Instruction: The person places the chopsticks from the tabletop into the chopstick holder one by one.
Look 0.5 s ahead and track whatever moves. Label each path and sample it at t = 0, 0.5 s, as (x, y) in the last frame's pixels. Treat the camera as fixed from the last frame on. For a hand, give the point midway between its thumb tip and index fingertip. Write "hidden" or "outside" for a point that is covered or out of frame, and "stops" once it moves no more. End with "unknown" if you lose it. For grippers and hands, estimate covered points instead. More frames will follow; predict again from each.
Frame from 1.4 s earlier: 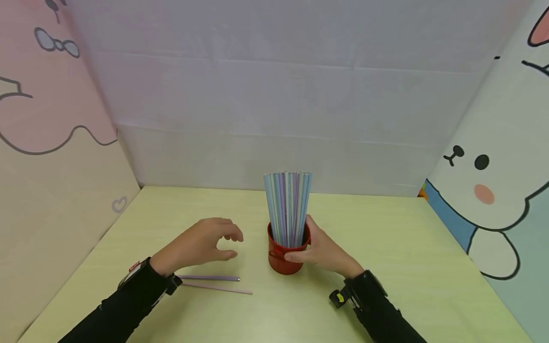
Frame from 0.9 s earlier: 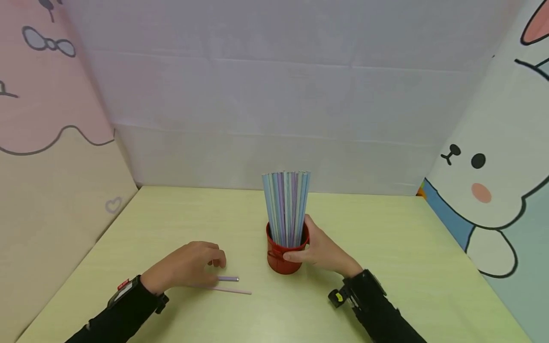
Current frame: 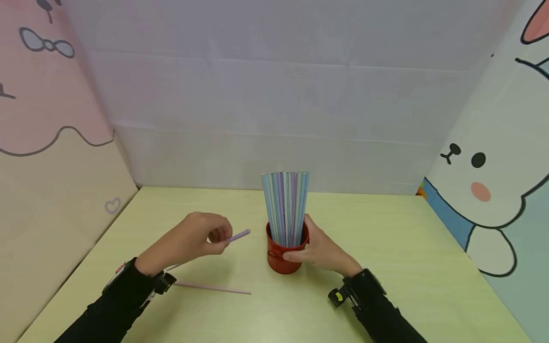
purple straw-like chopstick: (214, 248) (258, 196)
left hand: (227, 244) (259, 182)

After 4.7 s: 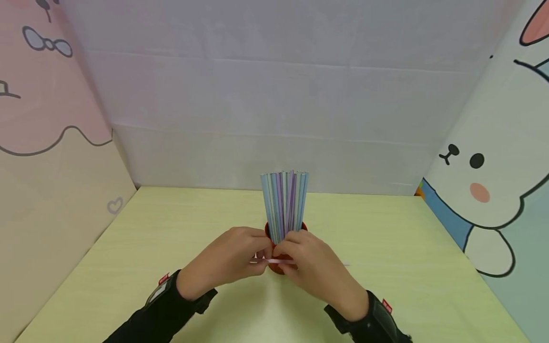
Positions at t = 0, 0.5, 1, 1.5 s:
pink straw-like chopstick: (293, 262) (298, 261) (293, 233) (299, 189)
left hand: (264, 262) (270, 262) (263, 215) (282, 232)
right hand: (276, 262) (280, 265) (296, 237) (299, 189)

